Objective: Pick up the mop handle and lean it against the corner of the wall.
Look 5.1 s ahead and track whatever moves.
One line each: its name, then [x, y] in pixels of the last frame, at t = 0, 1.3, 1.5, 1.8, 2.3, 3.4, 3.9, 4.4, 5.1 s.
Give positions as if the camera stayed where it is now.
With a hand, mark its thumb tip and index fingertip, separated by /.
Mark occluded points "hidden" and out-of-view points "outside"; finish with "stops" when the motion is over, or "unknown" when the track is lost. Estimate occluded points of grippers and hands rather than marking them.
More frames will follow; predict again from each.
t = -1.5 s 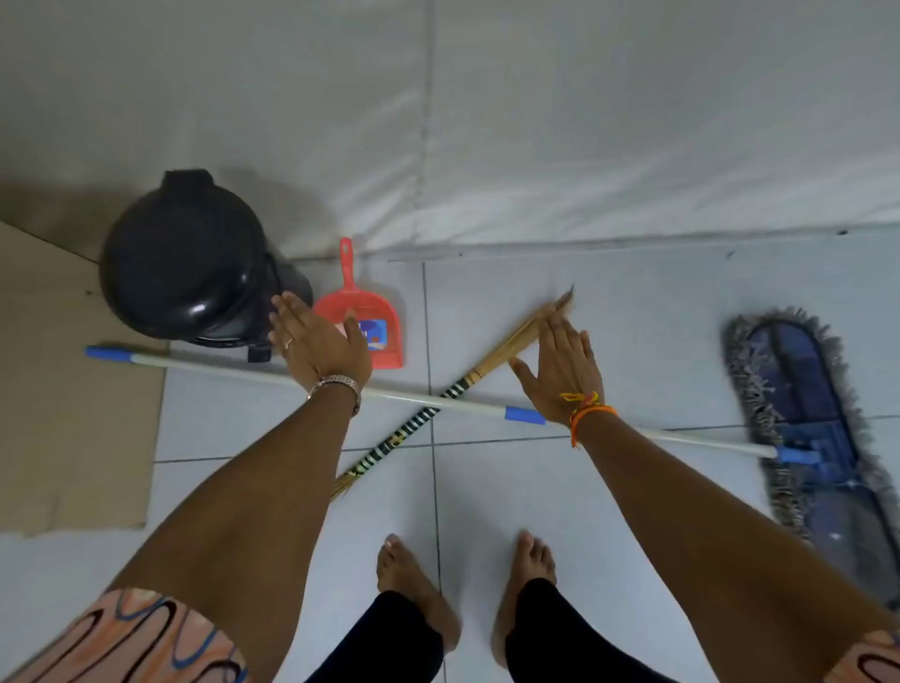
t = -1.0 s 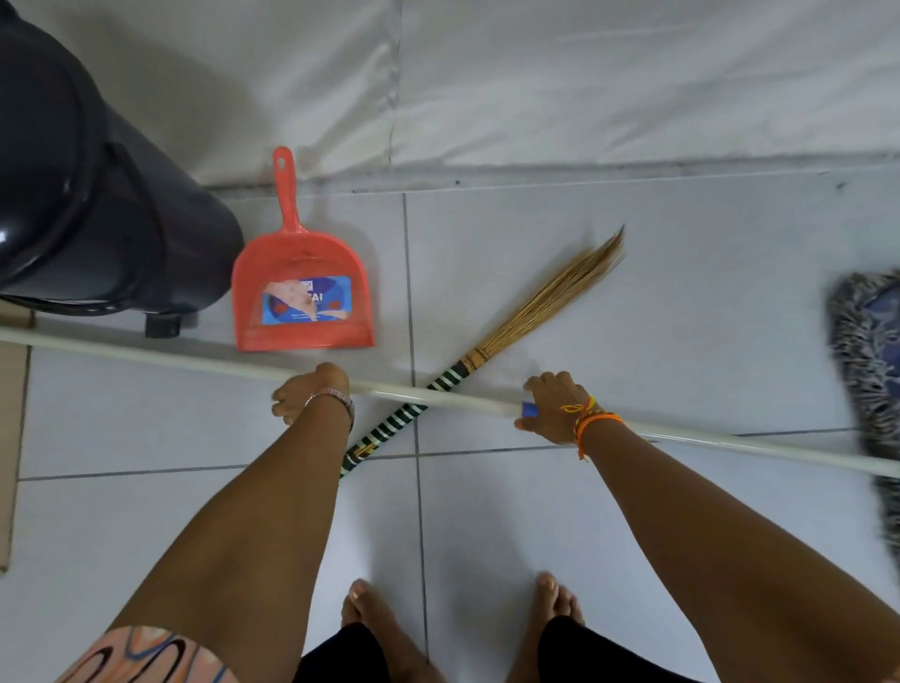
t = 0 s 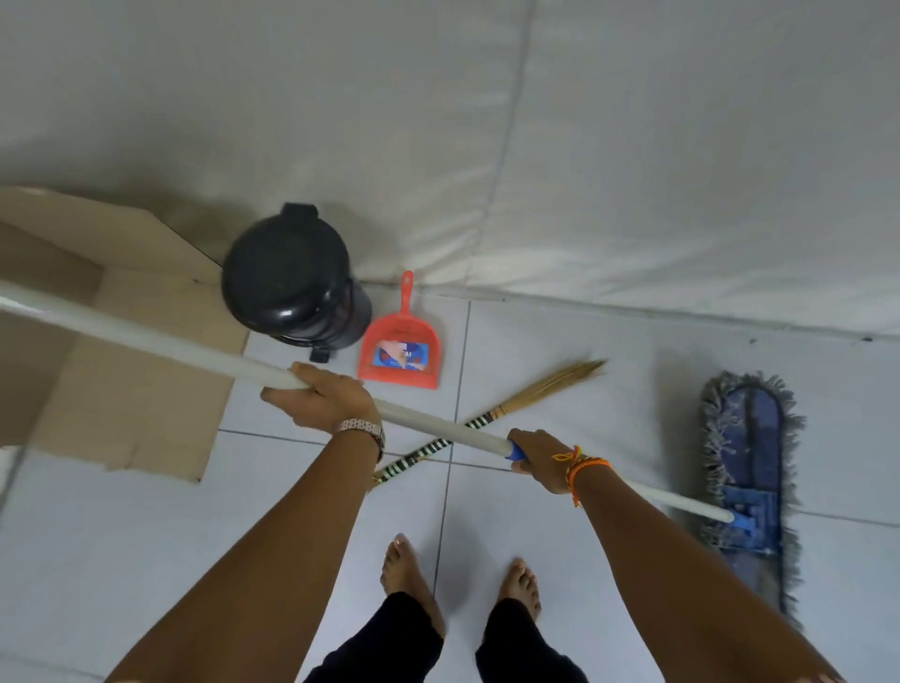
blue flat mop with white handle: [516, 452] hidden hidden outside outside outside outside outside outside
right hand: [516, 460]/[515, 452] outside outside outside outside outside outside outside outside

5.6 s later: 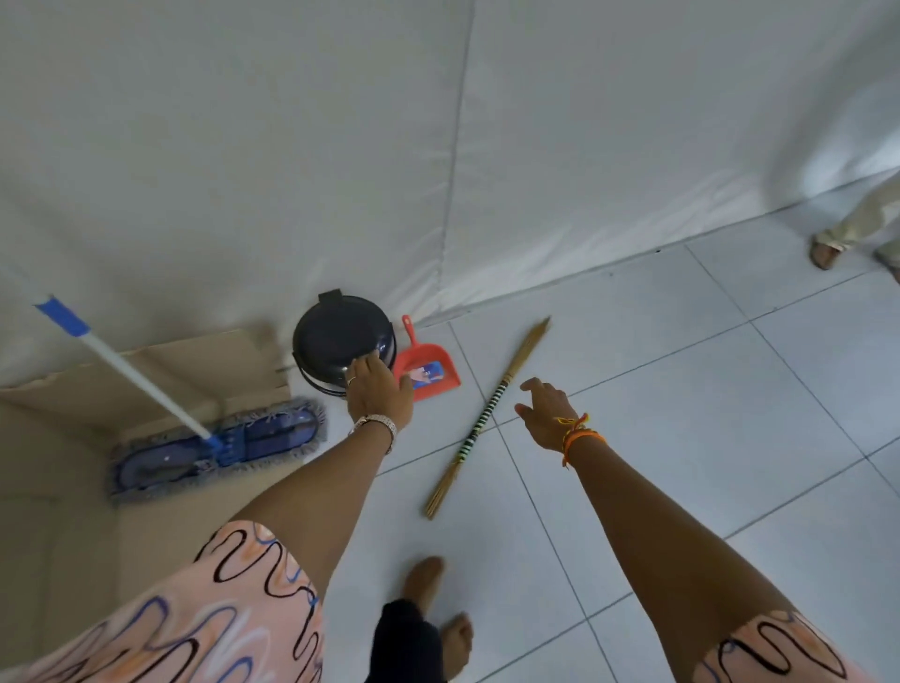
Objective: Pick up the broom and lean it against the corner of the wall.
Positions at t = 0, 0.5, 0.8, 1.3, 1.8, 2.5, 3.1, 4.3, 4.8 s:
straw broom with striped grip: [482, 420] [482, 420] [482, 420] [482, 420] [481, 405] [485, 263] [368, 267] outside outside
left hand: [406, 374]/[375, 357] [447, 373]/[417, 359] [461, 407]/[431, 398] [467, 455]/[452, 448] [446, 434]/[443, 423] [456, 199]/[427, 190] [321, 125]/[333, 120] outside outside
right hand: [519, 407]/[526, 387] [537, 387]/[532, 359] [525, 397]/[517, 373] [497, 418]/[484, 400] [492, 398]/[484, 395] [487, 284]/[487, 287] [376, 295]/[364, 289] outside/[1, 421] outside/[4, 425]

